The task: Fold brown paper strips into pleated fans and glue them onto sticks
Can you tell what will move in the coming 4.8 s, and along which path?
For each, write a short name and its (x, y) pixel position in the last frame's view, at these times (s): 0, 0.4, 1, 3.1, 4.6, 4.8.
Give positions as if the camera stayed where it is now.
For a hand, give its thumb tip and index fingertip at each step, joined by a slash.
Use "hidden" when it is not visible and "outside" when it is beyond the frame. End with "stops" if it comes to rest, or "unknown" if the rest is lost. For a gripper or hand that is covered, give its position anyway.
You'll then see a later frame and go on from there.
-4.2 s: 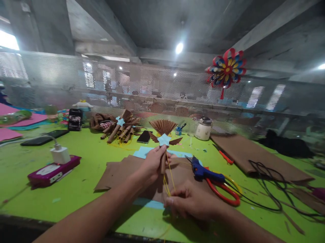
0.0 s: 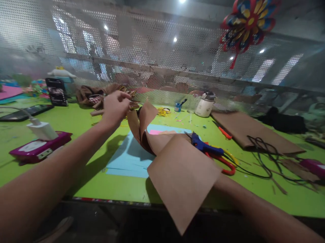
pleated brown paper fan with blue star on a stick: (127, 101) (110, 100) stops
long brown paper strip: hidden hidden hidden (184, 166) (171, 161) (173, 164)
stack of brown paper strips: hidden (182, 136) (166, 133) (123, 148) stops
left hand: (127, 99)/(130, 97) (182, 133)/(185, 128) (177, 152)/(169, 129) (175, 126)/(175, 124) (165, 124)/(168, 125) (166, 125)/(170, 128)

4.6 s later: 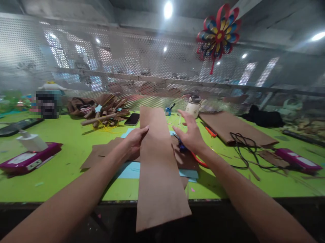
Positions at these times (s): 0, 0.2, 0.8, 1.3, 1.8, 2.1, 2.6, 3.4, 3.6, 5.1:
long brown paper strip: (158, 162) (158, 164) (165, 167) (164, 174) (165, 175) (162, 181) (180, 138) (177, 115) (182, 109) (165, 174)
left hand: (151, 128)/(155, 129) (152, 128)/(156, 131) (159, 130)/(165, 128) (159, 132)/(163, 129) (156, 128)/(159, 129) (159, 133)/(160, 134) (161, 146)/(162, 147) (140, 122)/(137, 121) (135, 120)/(134, 118) (158, 129)/(159, 132)
right hand: (175, 127)/(177, 112) (172, 128)/(169, 136) (175, 126)/(172, 126) (173, 130)/(171, 128) (173, 131)/(176, 133) (180, 127)/(183, 128) (213, 114)/(216, 115) (224, 107)/(226, 105) (234, 107)/(237, 95) (178, 124)/(179, 131)

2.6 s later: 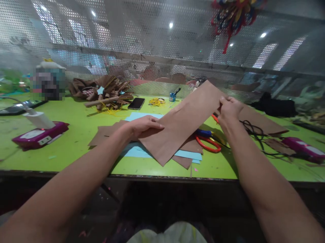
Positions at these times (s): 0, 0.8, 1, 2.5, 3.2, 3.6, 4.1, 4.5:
long brown paper strip: (184, 122) (182, 97) (189, 89) (167, 155) (167, 159) (167, 160) (168, 160) (170, 164)
left hand: (164, 129)/(165, 130) (143, 104)/(139, 103) (138, 101)/(136, 100) (162, 110)/(162, 115) (166, 117)/(169, 113) (164, 118)/(169, 113) (158, 107)/(167, 110) (167, 118)/(159, 129)
right hand: (221, 98)/(223, 99) (235, 89)/(238, 86) (250, 85)/(256, 70) (182, 107)/(183, 114) (174, 116)/(174, 115) (174, 118)/(174, 113) (176, 118)/(174, 115) (173, 122)/(170, 120)

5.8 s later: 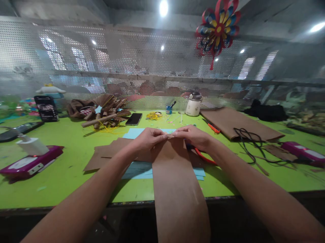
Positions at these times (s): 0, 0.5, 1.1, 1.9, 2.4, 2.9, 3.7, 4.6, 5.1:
right hand: (173, 136)/(172, 140) (173, 138)/(175, 141) (174, 139)/(177, 143) (173, 136)/(178, 143) (173, 139)/(180, 146) (173, 141)/(174, 144) (174, 141)/(174, 144) (177, 137)/(180, 141) (179, 134)/(184, 138)

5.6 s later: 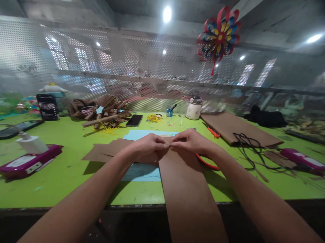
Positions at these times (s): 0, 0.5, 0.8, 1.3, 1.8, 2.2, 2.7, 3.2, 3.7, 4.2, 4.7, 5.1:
long brown paper strip: (187, 188) (179, 184) (176, 185) (168, 186) (168, 186) (167, 184) (162, 185) (154, 184) (149, 185) (155, 181) stops
left hand: (171, 147)/(168, 153) (169, 140)/(171, 137) (165, 138)/(168, 136) (165, 138)/(168, 135) (167, 140)/(170, 139) (170, 141)/(169, 136) (169, 141)/(169, 139) (165, 140)/(167, 138) (166, 135)/(167, 138) (166, 134)/(166, 135) (166, 132)/(165, 138) (169, 133)/(168, 138)
right hand: (174, 145)/(171, 145) (179, 141)/(174, 137) (175, 139)/(169, 138) (172, 135)/(174, 144) (174, 140)/(179, 147) (173, 141)/(174, 146) (171, 144)/(165, 140) (169, 143)/(160, 137) (168, 143)/(162, 137) (173, 138)/(174, 144) stops

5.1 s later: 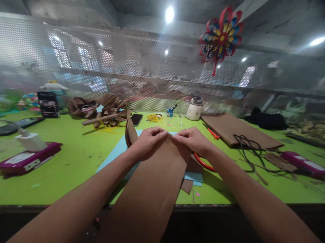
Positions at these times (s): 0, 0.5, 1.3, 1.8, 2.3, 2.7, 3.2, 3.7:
long brown paper strip: (153, 182) (153, 184) (156, 188) (158, 188) (161, 188) (162, 188) (157, 188) (155, 188)
left hand: (168, 133)/(167, 139) (171, 135)/(169, 139) (170, 137)/(169, 140) (171, 139)/(169, 143) (170, 136)/(167, 147) (171, 141)/(168, 148) (171, 140)/(167, 145) (171, 140)/(167, 143)
right hand: (173, 138)/(173, 144) (173, 140)/(176, 147) (172, 141)/(173, 147) (173, 142)/(174, 148) (173, 145)/(174, 151) (173, 145)/(176, 151) (173, 147)/(176, 153) (176, 140)/(183, 149)

